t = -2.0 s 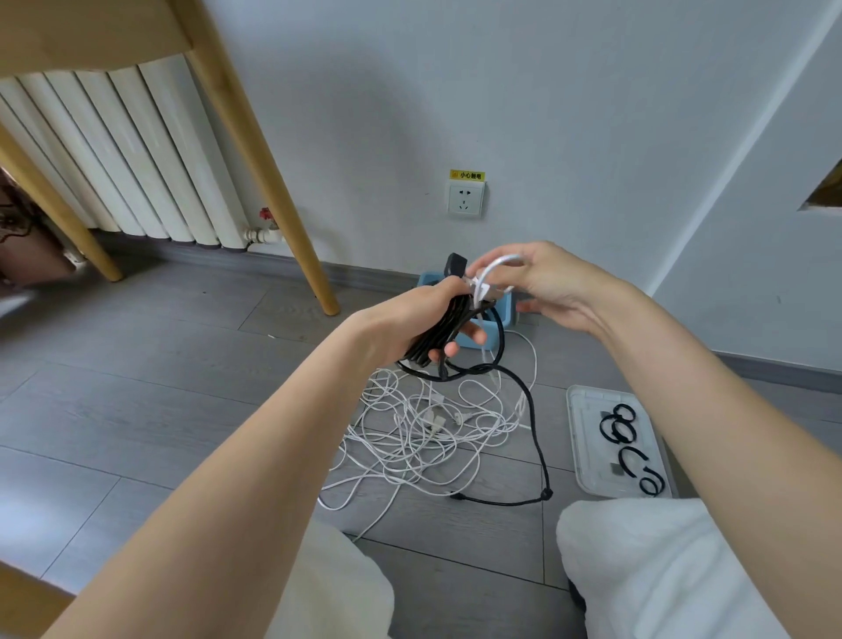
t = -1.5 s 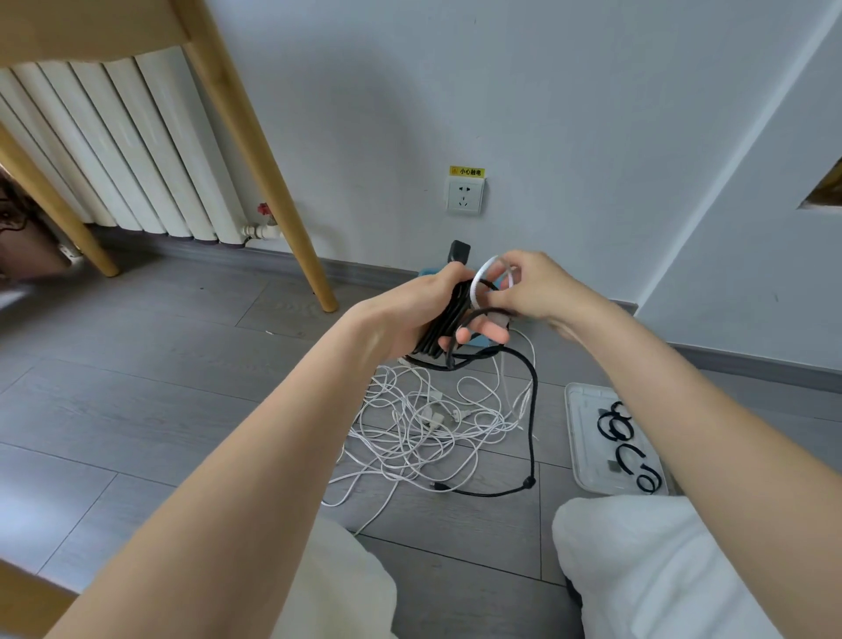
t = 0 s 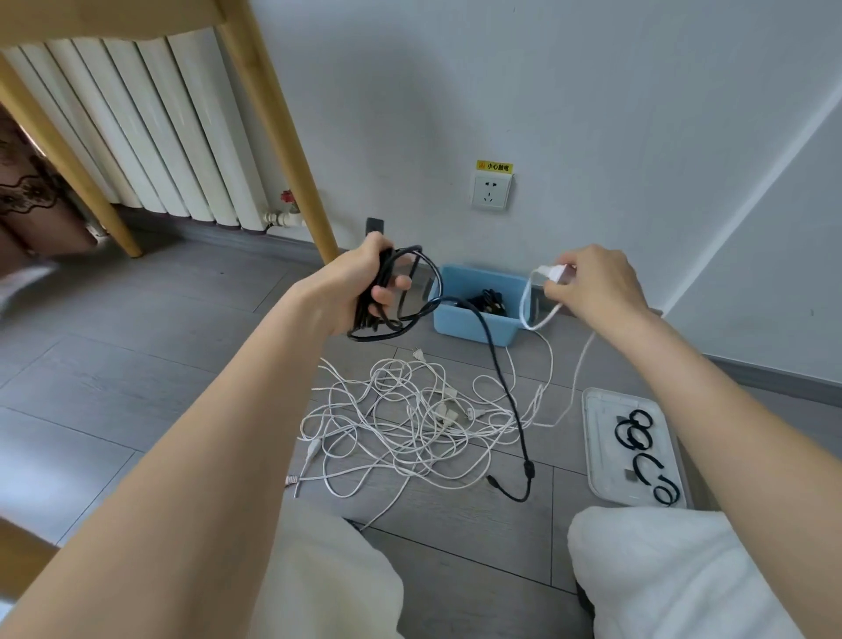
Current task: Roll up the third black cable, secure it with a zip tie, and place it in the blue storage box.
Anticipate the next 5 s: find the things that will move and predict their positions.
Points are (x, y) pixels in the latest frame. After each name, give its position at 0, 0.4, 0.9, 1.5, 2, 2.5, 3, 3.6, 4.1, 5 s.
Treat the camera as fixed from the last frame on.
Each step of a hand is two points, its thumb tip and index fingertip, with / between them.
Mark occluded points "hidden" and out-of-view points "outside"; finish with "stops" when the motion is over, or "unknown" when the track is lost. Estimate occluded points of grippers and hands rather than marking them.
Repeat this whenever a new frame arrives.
black USB cable: (385, 287) (398, 278) (449, 282) (437, 280) (431, 248) (454, 350) (441, 282) (386, 244) (351, 248) (452, 268)
white power cable: (539, 296) (439, 411) stops
left hand: (392, 246)/(417, 260) (409, 236)/(420, 262) (479, 238)/(469, 273) (464, 224)/(498, 248) (431, 174)/(481, 183) (516, 312)/(509, 342) (459, 231)/(467, 278) (385, 192)/(421, 202) (344, 210)/(383, 214) (467, 205)/(518, 228)
right hand: (548, 284)/(553, 286) (476, 261)/(473, 260) (511, 249)/(500, 266) (461, 303)/(456, 287) (490, 313)/(483, 264) (494, 302)/(503, 304) (465, 313)/(474, 285) (528, 230)/(533, 246) (599, 212)/(596, 234) (436, 349)/(491, 351)

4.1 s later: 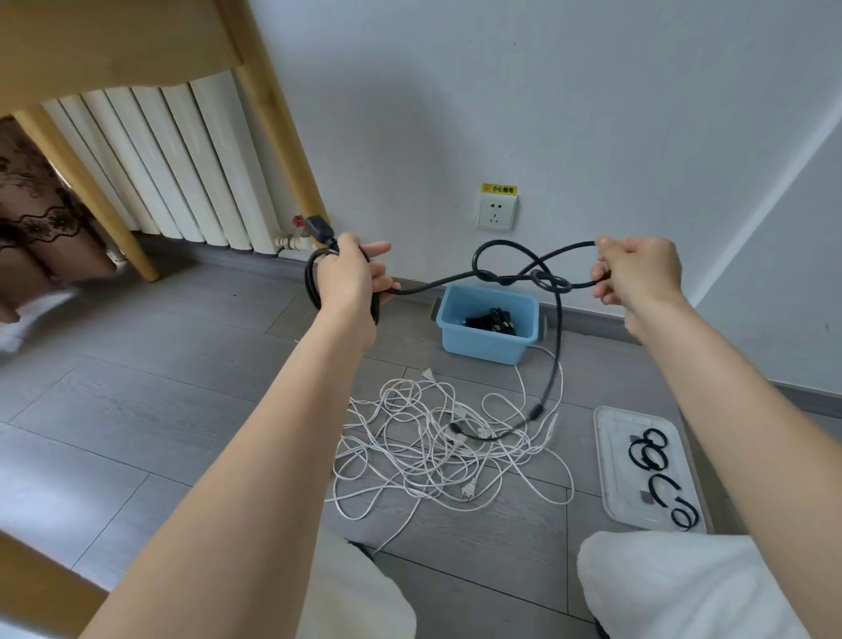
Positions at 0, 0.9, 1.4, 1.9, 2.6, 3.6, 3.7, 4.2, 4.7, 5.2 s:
black USB cable: (362, 277) (461, 297) (448, 326) (419, 385) (476, 322) (427, 306) (428, 311) (438, 313) (429, 295) (393, 285)
left hand: (355, 241)/(393, 244) (474, 236)/(523, 258) (491, 280)/(542, 326) (463, 365)/(457, 400) (499, 274)/(512, 292) (428, 265)/(438, 279) (429, 267)/(436, 283) (430, 272)/(450, 292) (429, 253)/(464, 274) (375, 242)/(407, 248)
right hand: (603, 237)/(600, 259) (446, 375)/(500, 376) (540, 263)/(574, 273) (600, 215)/(627, 241) (553, 192)/(577, 242) (504, 290)/(490, 273) (471, 329)/(460, 314) (467, 322)/(459, 319) (543, 304)/(554, 322) (548, 332)/(567, 343)

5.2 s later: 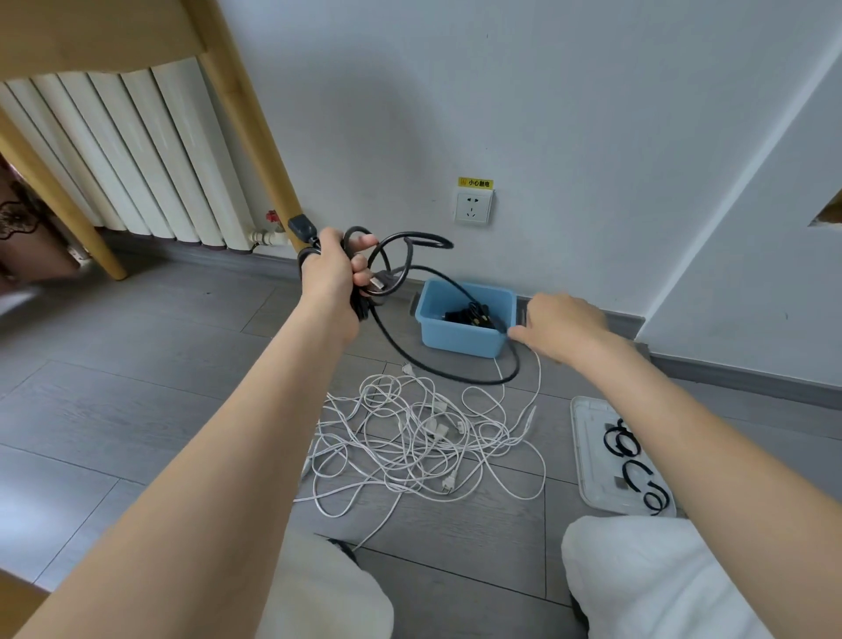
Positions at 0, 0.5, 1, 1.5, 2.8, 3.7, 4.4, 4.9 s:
black USB cable: (364, 279) (404, 287) (396, 283) (438, 327) (415, 286) (413, 247) (392, 271) (390, 331)
left hand: (345, 236)/(377, 241) (402, 240)/(434, 256) (400, 234)/(416, 250) (490, 292)/(522, 350) (384, 225)/(433, 229) (387, 180)/(454, 182) (385, 217)/(440, 228) (421, 278)/(458, 331)
right hand: (521, 323)/(539, 334) (425, 312)/(414, 278) (463, 288)/(469, 283) (479, 324)/(482, 335) (437, 327)/(463, 346) (483, 302)/(507, 329) (475, 287)/(468, 274) (537, 231)/(526, 235)

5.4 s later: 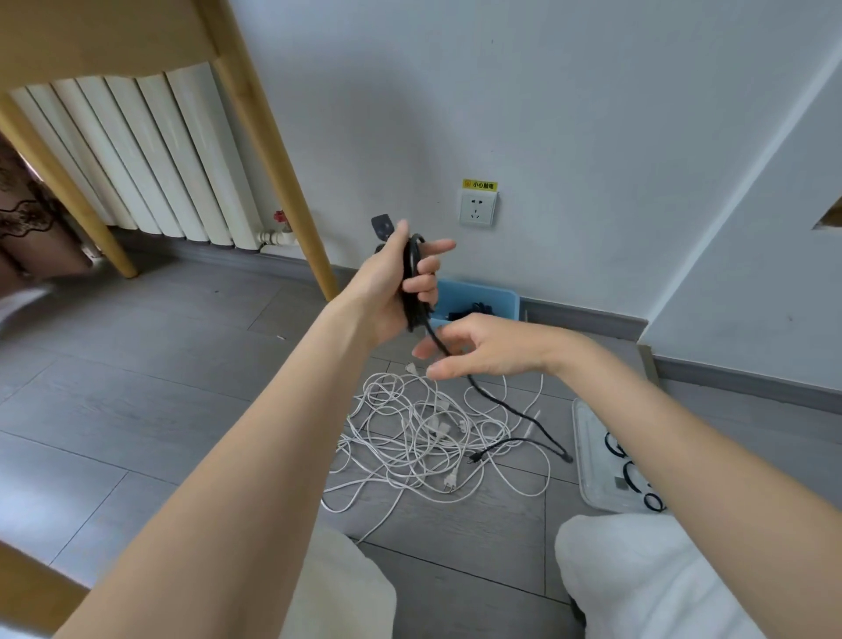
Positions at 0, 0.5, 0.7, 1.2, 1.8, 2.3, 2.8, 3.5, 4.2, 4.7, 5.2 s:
black USB cable: (413, 283) (450, 331) (441, 360) (439, 351) (413, 325) (418, 283) (430, 399) (363, 260) (419, 399) (388, 308) (418, 283)
left hand: (411, 225)/(459, 246) (494, 286)/(530, 343) (502, 328)/(505, 380) (492, 311)/(510, 355) (420, 270)/(445, 304) (425, 217)/(482, 236) (491, 356)/(500, 413) (324, 208)/(382, 206) (478, 355)/(467, 407) (364, 252)/(403, 287) (420, 234)/(451, 233)
right hand: (424, 374)/(414, 364) (476, 336)/(510, 339) (487, 346)/(499, 342) (501, 254)/(526, 269) (432, 290)/(455, 298) (453, 347)/(494, 363) (514, 304)/(555, 307) (427, 318)/(419, 362) (465, 326)/(489, 334) (430, 292)/(427, 326) (446, 341)/(468, 365)

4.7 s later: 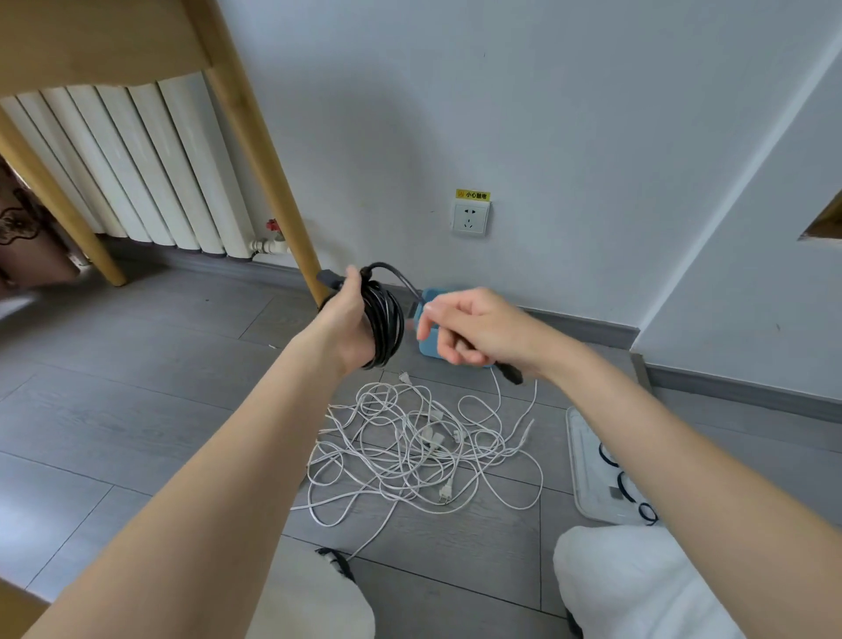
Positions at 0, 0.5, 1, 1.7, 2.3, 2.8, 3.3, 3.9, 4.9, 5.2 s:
black USB cable: (382, 320) (411, 295) (454, 291) (463, 321) (487, 319) (428, 286) (474, 329) (462, 288) (509, 347) (525, 378)
left hand: (357, 263)/(397, 298) (413, 246)/(445, 245) (452, 253)/(475, 258) (452, 313)/(456, 308) (476, 298)/(469, 295) (408, 281)/(407, 292) (458, 318)/(455, 317) (433, 290)/(435, 287) (500, 339)/(506, 257) (532, 369)/(527, 347)
right hand: (423, 304)/(420, 338) (440, 353)/(462, 377) (473, 263)/(421, 273) (448, 291)/(458, 296) (482, 287)/(487, 289) (488, 262)/(465, 278) (466, 292)/(481, 305) (498, 232)/(447, 259) (509, 317)/(507, 322) (526, 356)/(528, 356)

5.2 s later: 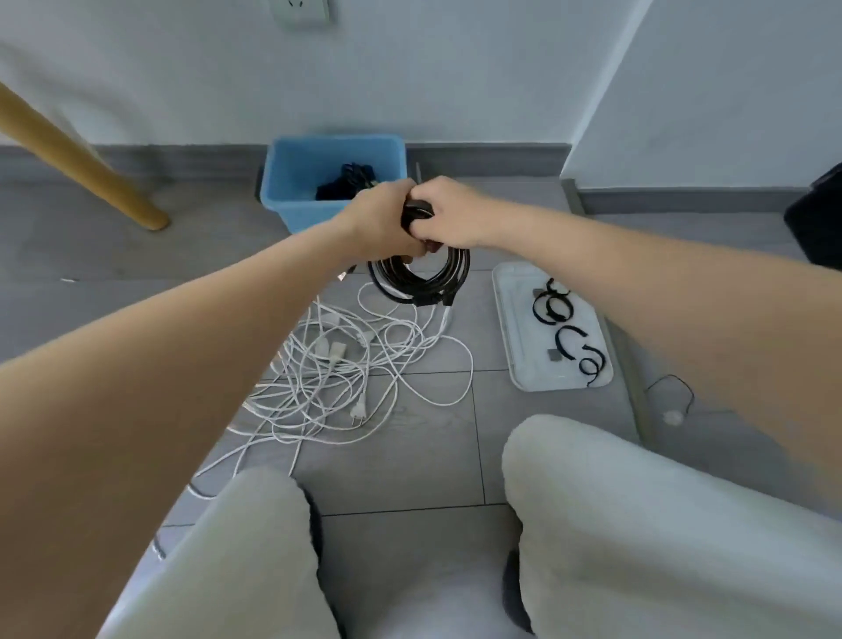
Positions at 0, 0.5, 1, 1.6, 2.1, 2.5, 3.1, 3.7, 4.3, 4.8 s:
black USB cable: (420, 261) (454, 311) (495, 312) (502, 329) (492, 337) (467, 310) (465, 323) (449, 336) (431, 341) (427, 337)
black cable tie: (563, 340) (563, 340) (563, 340) (563, 340) (576, 327) (496, 300) (471, 308) (470, 309) (449, 311) (444, 299)
left hand: (427, 243)/(416, 208) (453, 304)/(445, 299) (501, 271)/(503, 289) (518, 295)/(511, 300) (513, 304)/(509, 313) (462, 276)/(459, 284) (466, 290)/(460, 293) (461, 306)/(456, 314) (443, 307)/(447, 325) (435, 300)/(431, 313)
right hand: (415, 225)/(414, 225) (443, 293)/(443, 291) (487, 288)/(487, 293) (554, 302)/(542, 326) (559, 311)/(561, 314) (502, 302)/(493, 310) (464, 301)/(470, 298) (456, 327)/(477, 312) (431, 330)/(439, 316) (418, 321)/(435, 302)

